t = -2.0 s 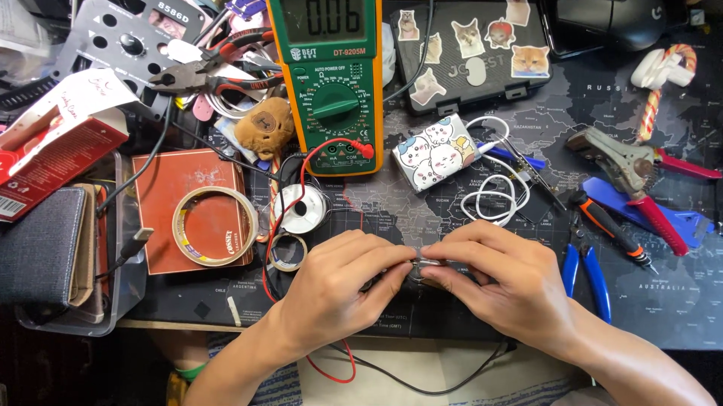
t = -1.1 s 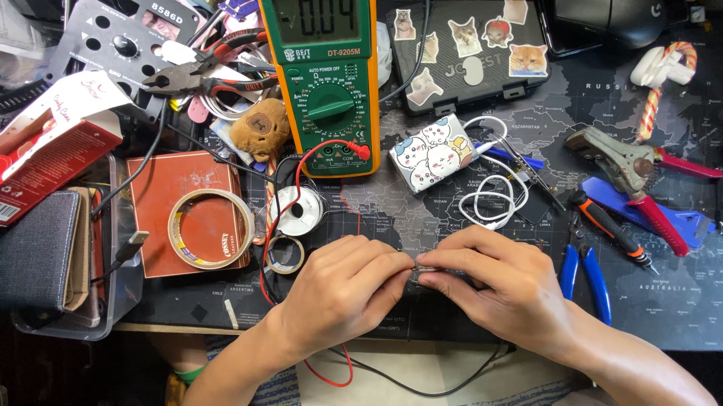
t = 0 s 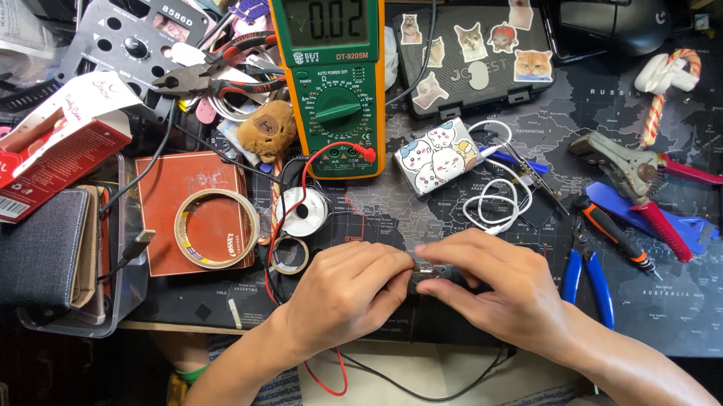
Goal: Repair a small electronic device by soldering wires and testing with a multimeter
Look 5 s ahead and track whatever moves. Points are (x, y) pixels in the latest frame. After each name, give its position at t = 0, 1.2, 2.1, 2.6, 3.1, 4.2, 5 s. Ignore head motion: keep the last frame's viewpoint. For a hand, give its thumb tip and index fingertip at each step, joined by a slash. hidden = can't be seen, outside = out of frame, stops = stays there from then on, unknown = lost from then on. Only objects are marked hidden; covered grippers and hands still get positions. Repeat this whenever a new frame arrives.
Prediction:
small silver battery: (425, 268) (449, 259) (442, 255) (451, 253) (450, 254) (442, 253) (441, 269)
black multimeter probe: (450, 274) hidden hidden hidden hidden hidden (477, 273)
left hand: (408, 270)/(410, 266) (436, 255)/(424, 263) (425, 253)/(433, 240) (416, 254)/(439, 251) (431, 249)/(436, 248) (417, 247)/(427, 243) (423, 257)/(429, 254)
right hand: (420, 287)/(419, 252) (458, 268)/(447, 253) (448, 263)/(448, 252) (448, 258)/(448, 252) (447, 261)/(445, 250) (447, 259)/(446, 250) (450, 274)/(446, 270)

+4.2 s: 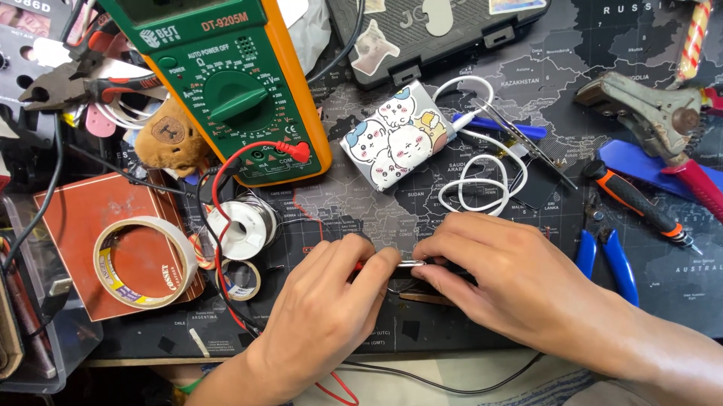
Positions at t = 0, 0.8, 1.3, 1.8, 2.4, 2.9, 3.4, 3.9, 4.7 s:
small silver battery: (410, 264) (412, 282) (410, 288) (410, 287) (418, 254) (422, 256) (420, 255) (420, 255) (416, 272)
red multimeter probe: (359, 266) hidden hidden hidden hidden hidden (354, 245) (327, 231) (304, 305)
black multimeter probe: hidden (462, 273) (465, 280) (464, 279) hidden hidden hidden hidden (570, 254)
left hand: (378, 260)/(391, 253) (383, 277)/(391, 272) (383, 277)/(387, 276) (381, 273)/(386, 271) (371, 259)/(372, 258) (371, 253)/(379, 252) (387, 250)/(384, 249) (367, 234)/(362, 232) (322, 274)/(318, 277)
right hand: (418, 270)/(417, 258) (424, 286)/(420, 280) (425, 292)/(420, 282) (425, 291)/(418, 279) (448, 275)/(431, 253) (436, 273)/(428, 243) (476, 249)/(445, 205) (513, 207)/(498, 176) (410, 302)/(411, 270)

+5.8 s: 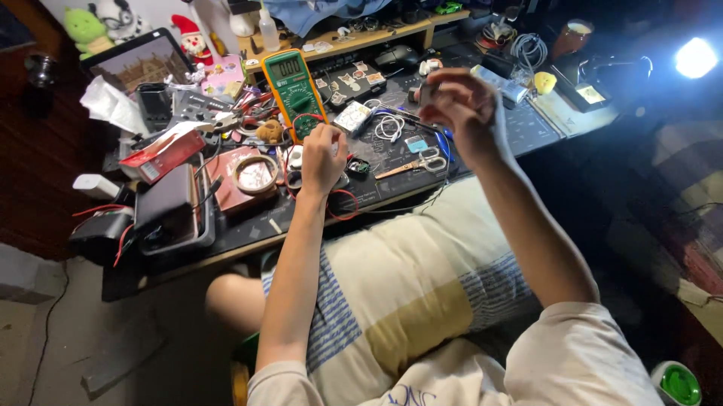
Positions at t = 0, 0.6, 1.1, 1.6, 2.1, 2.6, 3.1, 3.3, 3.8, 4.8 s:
small silver battery: (426, 95) (430, 58) (384, 59) (436, 135) (399, 107) (375, 113) (372, 122) (367, 124) (380, 116) (400, 117)
red multimeter probe: hidden hidden hidden hidden hidden (349, 150) (349, 139) (351, 134) (347, 128) (336, 97)
left hand: (344, 136)/(342, 140) (342, 139)/(341, 143) (341, 139)/(339, 142) (340, 138)/(336, 143) (342, 140)/(337, 141) (338, 138)/(335, 145) (338, 136)/(334, 140) (338, 138)/(333, 144) (338, 134)/(335, 139) (338, 105)/(344, 107)
right hand: (435, 94)/(429, 82) (439, 56)/(438, 38) (400, 54)/(389, 41) (449, 128)/(459, 120) (405, 104)/(404, 94) (380, 119)/(373, 102) (382, 117)/(358, 106) (374, 121)/(360, 108) (386, 114)/(378, 105) (400, 113)/(402, 105)

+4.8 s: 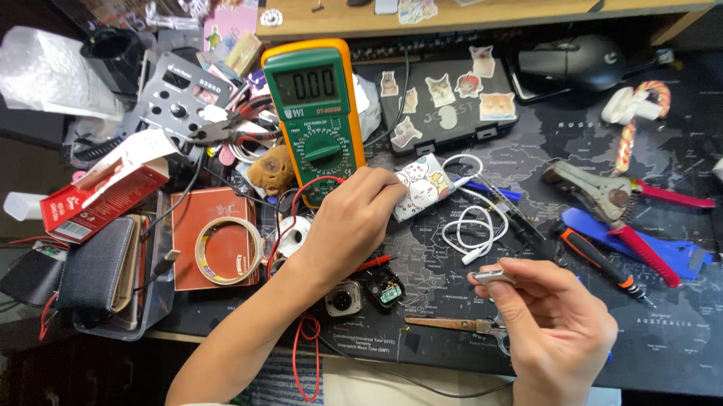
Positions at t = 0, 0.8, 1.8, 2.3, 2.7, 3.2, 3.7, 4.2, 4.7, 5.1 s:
small silver battery: (488, 275) (479, 273) (462, 294) (449, 294) (450, 290) (457, 307) (456, 311) (456, 310) (392, 235) (412, 248)
right hand: (489, 279)/(503, 265) (492, 269)/(498, 262) (478, 287)/(474, 280) (467, 292)/(468, 280) (464, 298)/(457, 301) (459, 313)/(458, 310) (457, 315)/(456, 315) (455, 313)/(459, 313) (566, 257)/(568, 256) (500, 204)/(509, 190)

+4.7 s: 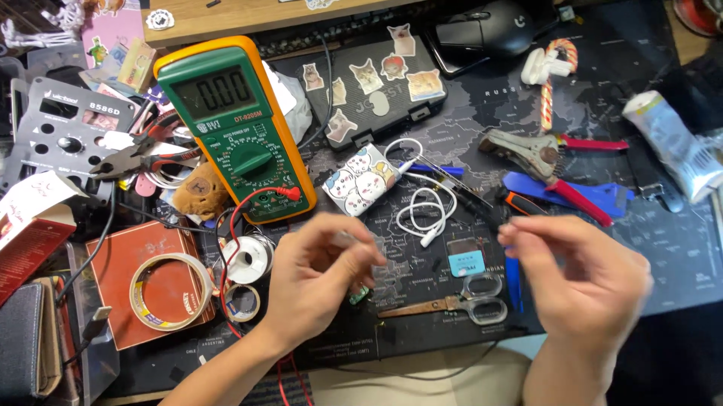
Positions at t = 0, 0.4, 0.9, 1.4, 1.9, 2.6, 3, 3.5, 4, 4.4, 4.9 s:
small silver battery: (345, 239) (368, 247) (396, 258) (398, 259) (395, 261) (394, 261) stops
metal tweezers: (454, 183) (447, 173) (473, 204) (439, 251) (421, 263) (417, 266) (440, 268) (462, 261) stops
left hand: (373, 248)/(366, 243) (371, 247)/(385, 236) (406, 265)/(413, 251) (406, 262)/(409, 248) (400, 262)/(403, 247) stops
right hand: (515, 224)/(516, 223) (446, 182)/(452, 167) (472, 186)/(455, 167) (455, 271)/(447, 267) (437, 264)/(432, 272) (434, 267)/(430, 279) (428, 276)/(428, 273) (430, 258)/(425, 260) (429, 264)/(427, 264) stops

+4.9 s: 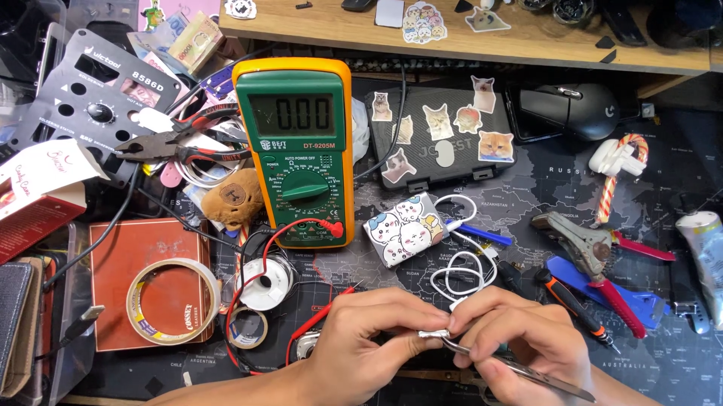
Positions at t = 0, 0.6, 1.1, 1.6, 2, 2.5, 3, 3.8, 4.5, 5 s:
right hand: (481, 360)/(473, 356) (485, 360)/(478, 356) (483, 360)/(477, 357) (475, 355)/(470, 356) (494, 360)/(486, 356) (496, 359)/(489, 356) (491, 358)/(484, 355) stops

